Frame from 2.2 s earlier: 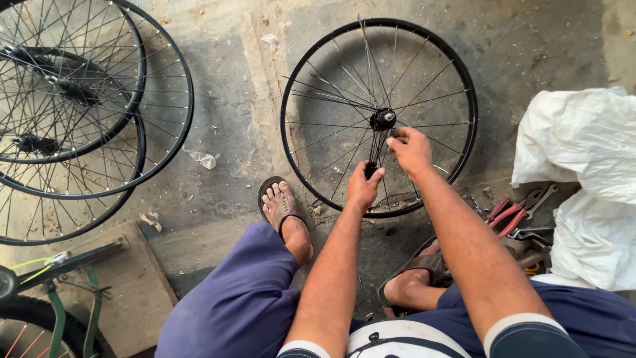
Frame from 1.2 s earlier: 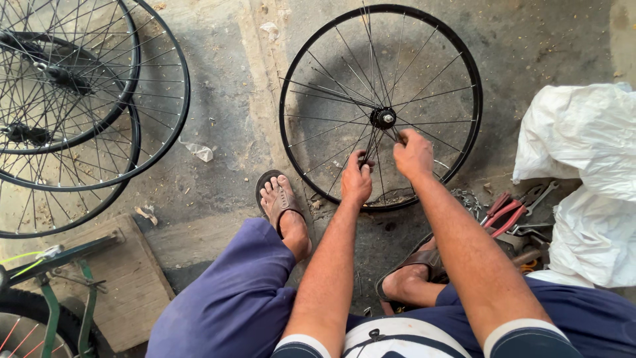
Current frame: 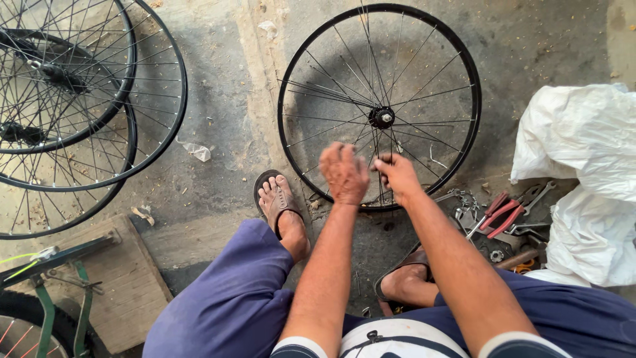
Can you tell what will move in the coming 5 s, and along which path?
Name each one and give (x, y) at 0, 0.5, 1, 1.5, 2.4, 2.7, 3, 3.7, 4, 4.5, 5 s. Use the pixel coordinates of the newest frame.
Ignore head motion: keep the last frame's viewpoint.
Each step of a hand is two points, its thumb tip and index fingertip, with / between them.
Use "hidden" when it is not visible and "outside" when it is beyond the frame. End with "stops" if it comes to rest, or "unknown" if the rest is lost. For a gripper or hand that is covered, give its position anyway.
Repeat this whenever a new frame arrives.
left hand: (361, 157)/(353, 150) (392, 160)/(394, 170) (399, 163)/(390, 162) (400, 164)/(391, 163) (403, 204)/(395, 192) (404, 200)/(396, 192) (401, 199)/(394, 194) (426, 192)/(413, 190) stops
right hand: (376, 161)/(376, 160) (381, 217)/(383, 214) (431, 199)/(431, 198) (432, 203)/(435, 201) (462, 201)/(462, 194) (488, 211)/(488, 202) (481, 212)/(482, 209) (431, 217)/(441, 213) stops

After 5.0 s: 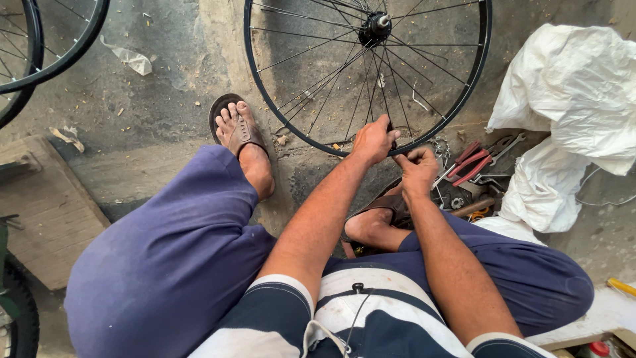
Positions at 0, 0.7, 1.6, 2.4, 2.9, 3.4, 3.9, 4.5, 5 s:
left hand: (398, 132)/(386, 128) (401, 141)/(391, 122) (392, 141)/(395, 138) (388, 147)/(388, 139) (387, 147)/(388, 141) (387, 150)/(385, 142) (390, 151)/(385, 142) (391, 102)/(380, 85) (359, 136)/(358, 129)
right hand: (396, 155)/(410, 156) (397, 150)/(399, 148) (396, 151)/(399, 145) (387, 151)/(393, 144) (388, 153)/(391, 146) (385, 154)/(391, 147) (386, 154)/(390, 149) (394, 148)/(397, 139) (393, 139)/(413, 127)

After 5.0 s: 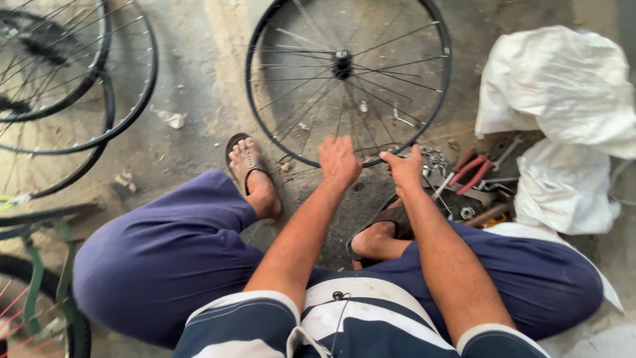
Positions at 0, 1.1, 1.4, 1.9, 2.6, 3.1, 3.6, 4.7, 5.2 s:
black spoked bicycle wheel: (342, 66) (328, 81) (335, 80) (341, 79) (339, 78) (336, 78) (332, 81) (334, 81) (329, 74)
left hand: (349, 154)/(348, 148) (386, 148)/(380, 145) (390, 148)/(385, 145) (394, 146)/(388, 144) (392, 147)/(387, 147) (393, 153)/(385, 145) (388, 155)/(376, 144) (383, 162)/(392, 149) (388, 166)/(384, 152)
right hand: (381, 153)/(402, 142) (421, 149)/(421, 150) (426, 154)/(429, 152) (413, 167)/(419, 162) (403, 166)/(413, 161) (400, 165)/(403, 160) (391, 169)/(392, 162) (385, 166)/(391, 162) (389, 158)/(393, 153)

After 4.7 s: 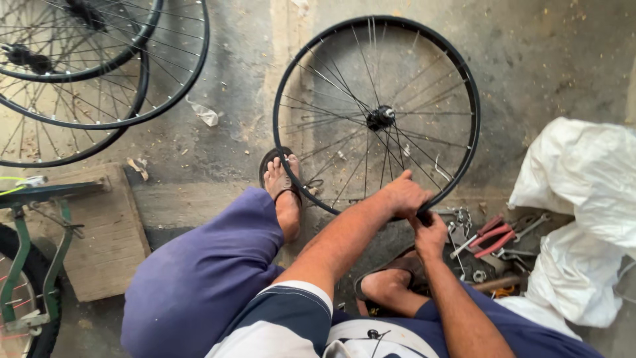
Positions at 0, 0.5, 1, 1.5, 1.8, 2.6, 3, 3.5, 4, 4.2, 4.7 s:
black spoked bicycle wheel: (380, 118) (380, 113) (404, 124) (383, 198) (368, 188) (343, 197) (334, 200) (325, 197) (328, 202) (340, 184) (351, 190)
left hand: (412, 213)/(424, 203) (420, 223)/(417, 206) (482, 204)/(482, 176) (454, 200)/(471, 180) (433, 188)/(447, 178) (440, 248)/(440, 184) (448, 262)/(437, 195) (450, 266)/(431, 201) (452, 268)/(441, 212) (442, 252)/(436, 201) (440, 230)/(455, 217)
right hand: (410, 215)/(416, 212) (419, 211)/(423, 206) (492, 209)/(505, 198) (478, 253)/(489, 233) (446, 249)/(462, 230) (432, 245)/(443, 228) (429, 252)/(435, 233) (431, 257)/(434, 240) (431, 258)/(439, 241) (447, 229)/(467, 197) (431, 163)/(509, 87)

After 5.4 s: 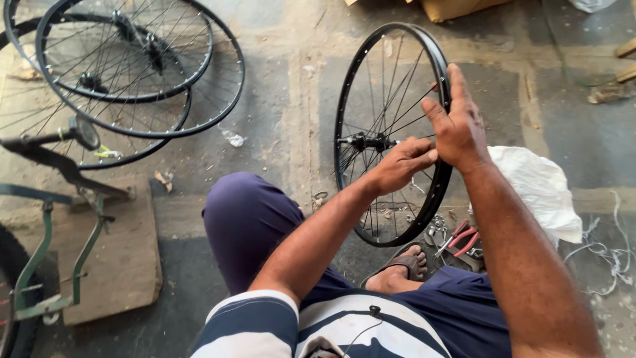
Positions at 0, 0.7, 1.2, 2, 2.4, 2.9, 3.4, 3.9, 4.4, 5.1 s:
black spoked bicycle wheel: (374, 142) (366, 132) (372, 132) (384, 134) (395, 122) (415, 103) (413, 105) (412, 106) (387, 118) (369, 121)
left hand: (439, 155)/(440, 159) (367, 145)/(369, 144) (381, 161)/(374, 168) (411, 173)/(413, 175) (421, 156)/(416, 155) (428, 147)/(422, 146) (427, 147)/(420, 147) (423, 137)/(420, 142) (422, 143)/(420, 145) (414, 139)/(414, 141)
right hand: (425, 99)/(459, 64) (401, 67)/(437, 38) (423, 76)/(453, 39) (434, 77)/(461, 66) (459, 152)/(464, 149) (439, 218)/(439, 219) (422, 217)/(423, 218) (438, 210)/(438, 210) (454, 182)/(450, 174) (431, 153)/(434, 146)

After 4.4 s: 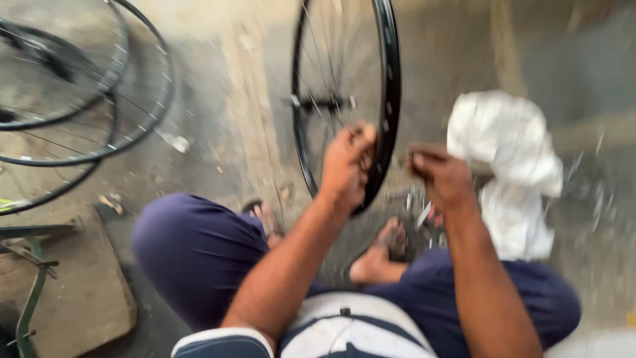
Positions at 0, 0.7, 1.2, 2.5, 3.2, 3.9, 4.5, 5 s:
black spoked bicycle wheel: (326, 103) (304, 112) (308, 111) (311, 112) (317, 108) (312, 113) stops
left hand: (370, 130)/(371, 129) (362, 124)/(364, 124) (365, 128)/(363, 123) (375, 133)/(369, 118) (367, 137)/(364, 120) (370, 135)/(365, 122) (373, 133)/(370, 118) (354, 133)/(344, 126)
right hand: (418, 159)/(415, 150) (376, 147)/(378, 139) (374, 140)/(378, 133) (380, 155)/(382, 141) (406, 181)/(399, 172) (358, 82)/(358, 77) (354, 78)/(355, 72) (355, 73)/(352, 67)

